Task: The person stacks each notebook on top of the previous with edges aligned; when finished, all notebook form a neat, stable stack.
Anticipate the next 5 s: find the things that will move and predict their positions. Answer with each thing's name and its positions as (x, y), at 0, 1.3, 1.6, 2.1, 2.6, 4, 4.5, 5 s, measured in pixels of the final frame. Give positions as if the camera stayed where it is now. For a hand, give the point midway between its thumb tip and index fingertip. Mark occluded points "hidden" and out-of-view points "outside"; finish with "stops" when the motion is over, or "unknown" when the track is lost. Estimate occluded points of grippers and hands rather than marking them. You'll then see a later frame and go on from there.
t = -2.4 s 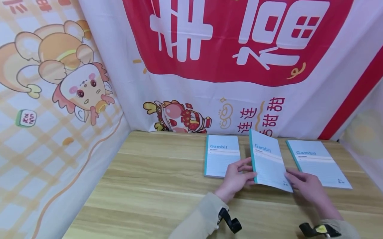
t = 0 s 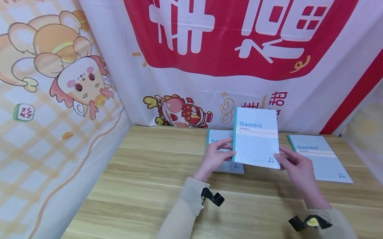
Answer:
light blue Gambit notebook: (257, 137) (233, 138) (229, 140) (226, 144) (225, 148) stops
left hand: (231, 144) (210, 144) (207, 147) (206, 150) (205, 154) stops
right hand: (274, 148) (247, 148) (243, 149) (240, 153) stops

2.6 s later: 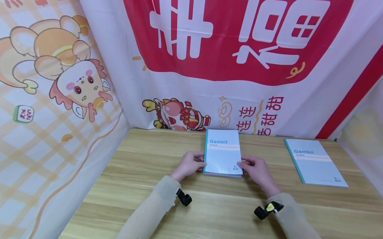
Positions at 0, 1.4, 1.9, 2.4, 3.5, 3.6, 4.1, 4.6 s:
left hand: (203, 157) (202, 159) (203, 159) (203, 158) (230, 160) (235, 162) (254, 169) (274, 172)
right hand: (236, 159) (235, 160) (235, 159) (236, 158) (260, 155) (264, 156) (288, 158) (316, 160)

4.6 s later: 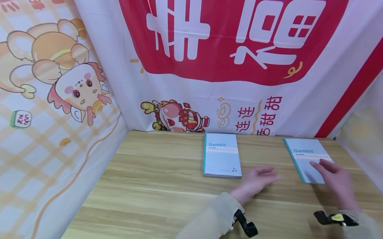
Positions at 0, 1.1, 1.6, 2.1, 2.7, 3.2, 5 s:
light blue Gambit notebook: (313, 159) (313, 161) (313, 161) (312, 160) (310, 162) (311, 164) (299, 157)
left hand: (273, 172) (289, 174) (302, 177) (302, 178) (302, 181) (301, 179) (289, 168)
right hand: (316, 159) (340, 166) (338, 168) (336, 169) (332, 170) (330, 170) (316, 170)

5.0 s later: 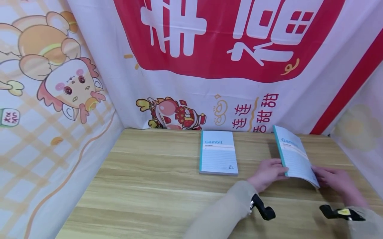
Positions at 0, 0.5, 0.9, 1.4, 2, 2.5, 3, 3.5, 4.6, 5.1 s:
light blue Gambit notebook: (295, 155) (292, 155) (288, 156) (278, 155) (264, 153) (253, 152) (241, 150) (232, 148) (219, 142) (219, 147)
left hand: (285, 165) (280, 165) (271, 167) (258, 167) (242, 165) (231, 165) (218, 164) (210, 160) (199, 152) (199, 157)
right hand: (311, 167) (307, 166) (304, 165) (294, 164) (279, 159) (269, 157) (256, 155) (248, 151) (234, 147) (232, 151)

